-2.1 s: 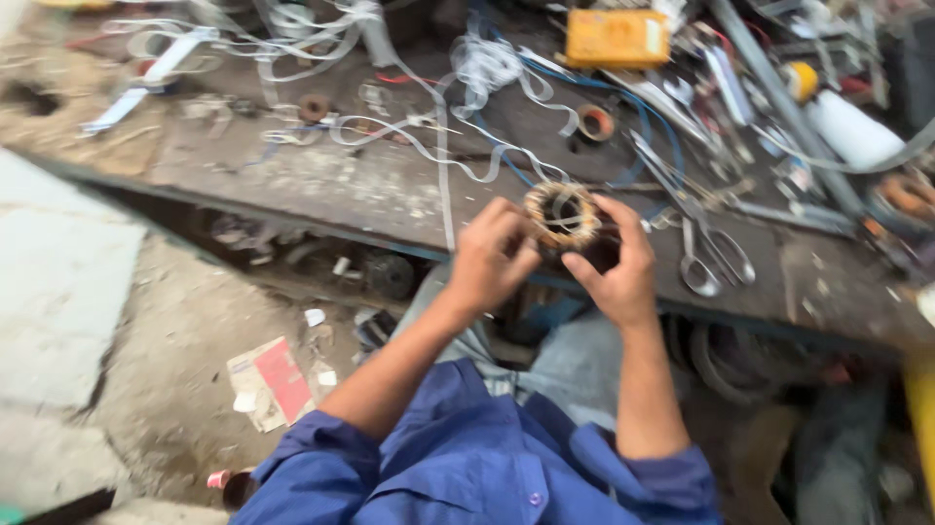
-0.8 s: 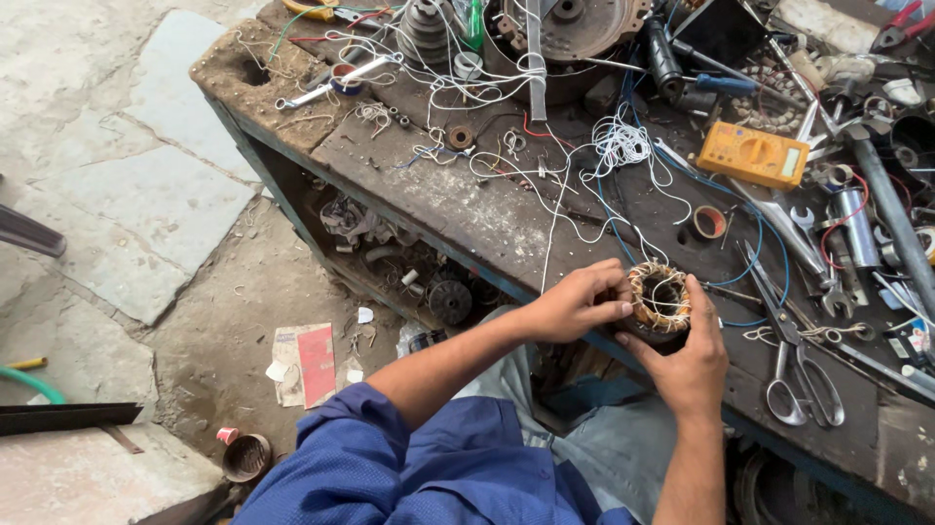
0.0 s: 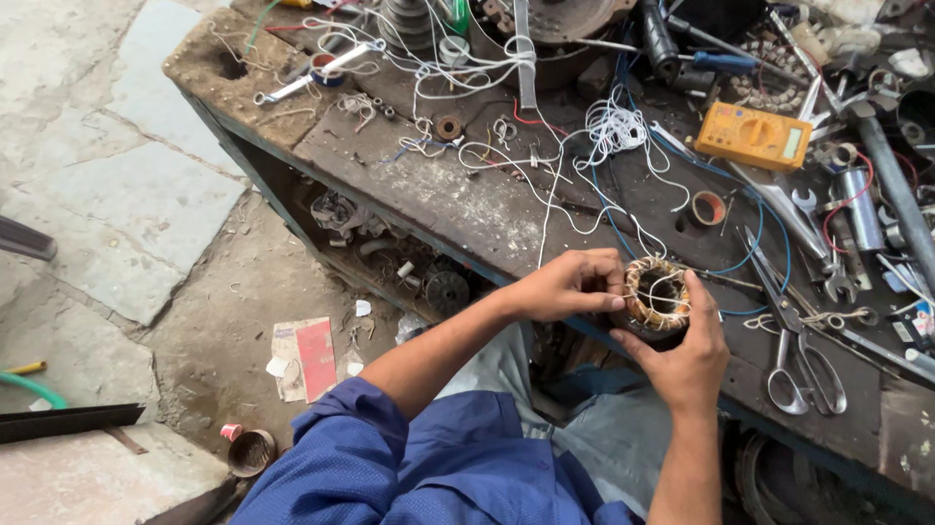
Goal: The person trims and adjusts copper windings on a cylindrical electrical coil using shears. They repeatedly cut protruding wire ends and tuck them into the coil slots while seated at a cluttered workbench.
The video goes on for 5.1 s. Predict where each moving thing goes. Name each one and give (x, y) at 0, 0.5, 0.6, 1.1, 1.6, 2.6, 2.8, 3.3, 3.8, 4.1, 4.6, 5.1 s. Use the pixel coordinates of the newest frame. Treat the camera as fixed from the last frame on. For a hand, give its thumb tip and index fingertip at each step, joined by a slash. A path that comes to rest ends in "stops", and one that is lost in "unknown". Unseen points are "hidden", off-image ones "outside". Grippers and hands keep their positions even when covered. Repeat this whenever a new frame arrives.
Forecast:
copper-wound stator coil: (656, 299) (650, 299) (653, 300) (644, 288) (645, 287) (643, 286) (644, 282) (652, 281) (638, 276) (639, 269) (637, 271) (639, 279)
large metal shears: (789, 321) (789, 321) (789, 321) (789, 321) (789, 321) (789, 321) (789, 321) (789, 321) (790, 329) (787, 344) (773, 410) (635, 406)
left hand: (621, 308)/(609, 301) (614, 313)/(605, 301) (613, 313)/(603, 304) (609, 291)/(603, 278) (613, 285)/(609, 281) (602, 289)/(596, 287) (607, 294)/(606, 275) (625, 303)/(630, 262) (637, 262)/(611, 248) (625, 263)/(622, 237) (634, 270)/(623, 235) (630, 282)/(640, 241)
right hand: (613, 331)/(691, 272) (608, 331)/(690, 273) (608, 332)/(694, 276) (600, 323)/(682, 267) (598, 321)/(681, 266) (673, 306)/(689, 285) (724, 313)/(707, 298) (725, 314)/(716, 302) (772, 388)/(809, 366) (763, 408)/(793, 400) (736, 456)/(753, 446) (669, 509)/(623, 469)

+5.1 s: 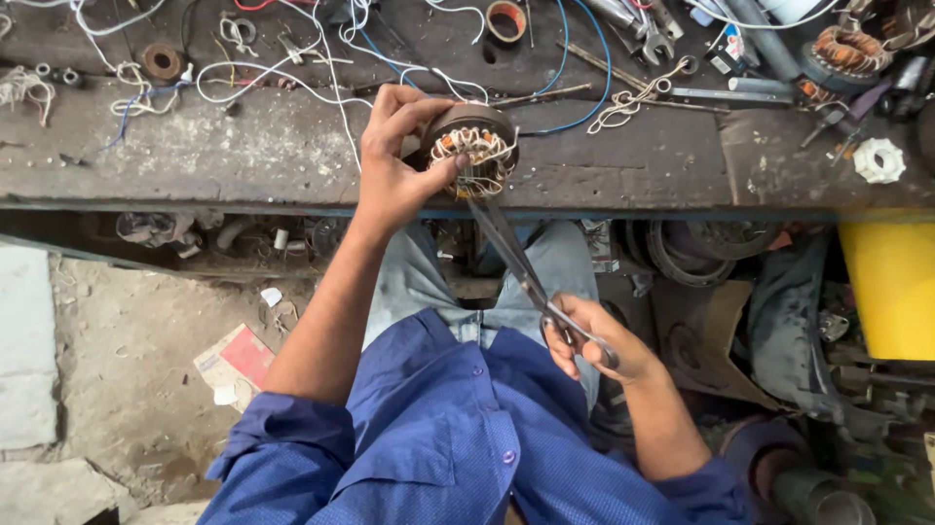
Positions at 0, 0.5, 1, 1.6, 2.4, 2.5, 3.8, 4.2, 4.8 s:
copper-wound stator coil: (470, 150) (467, 157) (463, 160) (455, 152) (455, 156) (457, 157) (453, 121) (447, 134) (459, 127)
large metal shears: (530, 281) (549, 276) (538, 277) (504, 286) (555, 265) (558, 264) (511, 267) (535, 237) (610, 126)
left hand: (464, 159)/(449, 106) (474, 167)/(461, 106) (475, 175)/(466, 111) (464, 149)/(448, 100) (469, 157)/(451, 101) (469, 156)/(452, 99) (443, 104)/(407, 95) (454, 142)/(445, 111) (470, 129)/(459, 129)
right hand: (600, 353)/(556, 331) (553, 363)/(590, 306) (550, 355)/(564, 299) (515, 365)/(529, 306) (563, 343)/(607, 296) (568, 339)/(605, 291) (533, 338)/(517, 299) (542, 298)/(535, 279) (638, 183)/(647, 146)

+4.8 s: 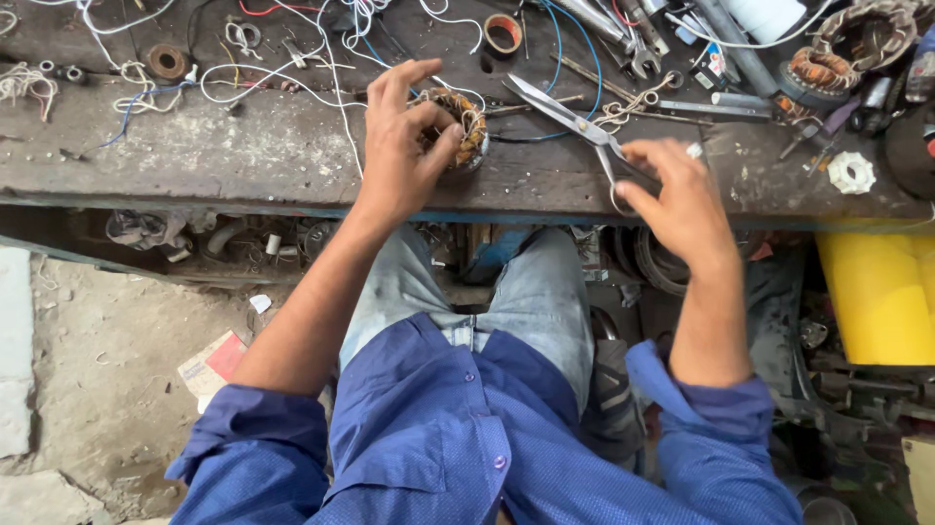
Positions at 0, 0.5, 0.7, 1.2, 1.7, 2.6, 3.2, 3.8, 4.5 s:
copper-wound stator coil: (450, 130) (444, 132) (440, 127) (440, 127) (440, 127) (431, 130) (427, 132) (430, 131) (424, 137)
large metal shears: (593, 133) (581, 115) stops
left hand: (459, 135)/(449, 134) (467, 130)/(455, 117) (459, 94)/(449, 89) (253, 15)/(265, 24) (375, 164)/(368, 162) (410, 163)/(402, 163) (415, 164)/(417, 151) (415, 169)/(412, 159) (381, 154)/(379, 128)
right hand: (620, 188)/(628, 153) (627, 126)/(636, 132) stops

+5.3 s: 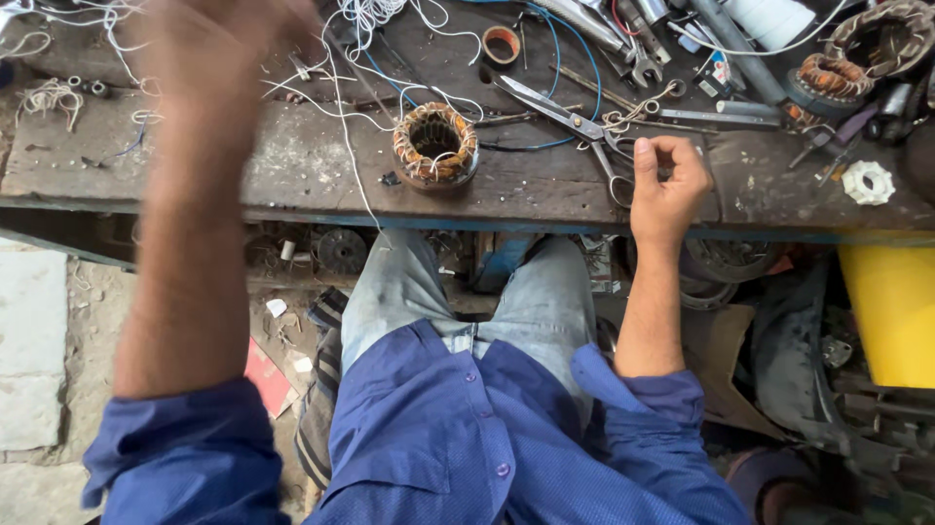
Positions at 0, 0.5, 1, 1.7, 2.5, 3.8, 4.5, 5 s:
copper-wound stator coil: (435, 147) (435, 147) (433, 144) (434, 149) (439, 142) (430, 145) (431, 157) (422, 162)
large metal shears: (590, 130) (590, 130) (590, 130) (590, 130) (591, 129) (535, 274) (498, 278) (499, 276)
left hand: (274, 36)/(273, 28) (374, 161)/(363, 155) (404, 174)/(397, 169) (374, 164)/(361, 136) (421, 180)/(410, 159) (411, 71)/(411, 36) (437, 214)/(410, 105) (426, 214)/(395, 118)
right hand: (641, 139)/(648, 148) (642, 141)/(648, 150) (642, 142)/(648, 150) (632, 145)/(642, 152) (620, 191)/(636, 158) (531, 342)/(542, 335) (493, 353)/(525, 323) (472, 340)/(525, 313)

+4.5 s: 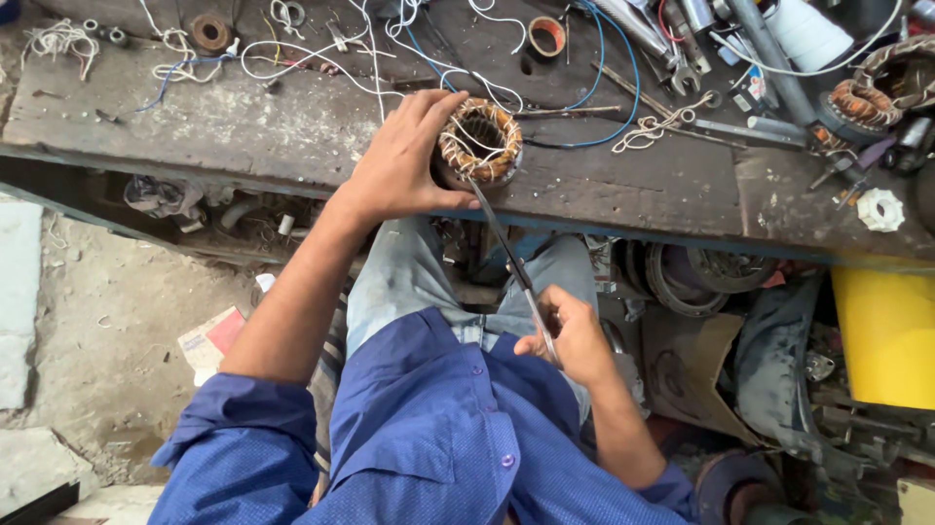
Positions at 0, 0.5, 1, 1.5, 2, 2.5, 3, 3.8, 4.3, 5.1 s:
copper-wound stator coil: (476, 146) (469, 150) (467, 150) (469, 152) (466, 151) (449, 145) (454, 146) (454, 143) stops
large metal shears: (520, 274) (526, 271) (528, 273) (519, 270) (486, 270) (516, 267) (517, 264) (516, 263) (512, 261) (484, 242)
left hand: (471, 204)/(459, 91) (461, 203)/(445, 102) (458, 207)/(443, 101) (456, 212)/(444, 100) (475, 205)/(443, 97) (459, 191)/(433, 91) (461, 196)/(437, 91) (463, 188)/(431, 87) (463, 188)/(436, 86) (462, 180)/(432, 84)
right hand: (510, 347)/(542, 321) (493, 333)/(546, 310) (496, 337)/(550, 316) (494, 336)/(539, 310) (496, 353)/(504, 305) (492, 332)/(535, 311) (489, 326)/(534, 306) (489, 327)/(534, 308) (500, 324)/(524, 295) (539, 308)/(488, 290)

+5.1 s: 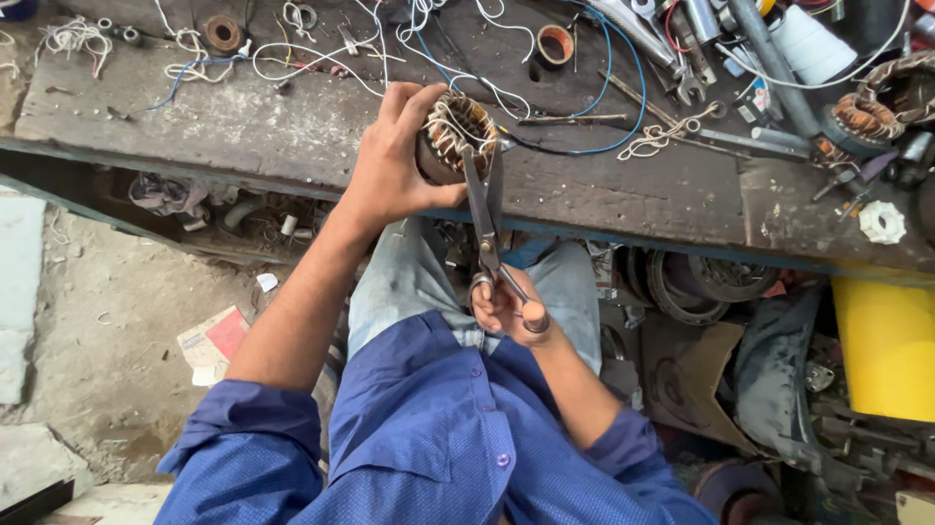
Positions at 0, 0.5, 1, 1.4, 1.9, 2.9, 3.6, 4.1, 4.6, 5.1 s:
large metal shears: (488, 244) (490, 231) (479, 237) (470, 238) (476, 236) (466, 257) (612, 197) (592, 138) stops
left hand: (468, 181)/(441, 85) (467, 183)/(438, 80) (462, 181)/(441, 77) (463, 183)/(439, 81) (460, 185)/(441, 82) (468, 186)/(438, 81) (439, 120)/(431, 114) (441, 104)/(430, 122) (442, 135)/(434, 109) (439, 160)/(432, 154)
right hand: (542, 311)/(490, 292) (534, 294)/(493, 271) (505, 309)/(487, 290) (482, 300)/(484, 300) (504, 300)/(486, 294) (493, 322)/(487, 313) (626, 235)/(635, 199) (522, 182)/(559, 137) (466, 183)/(477, 146) (457, 188)/(475, 166)

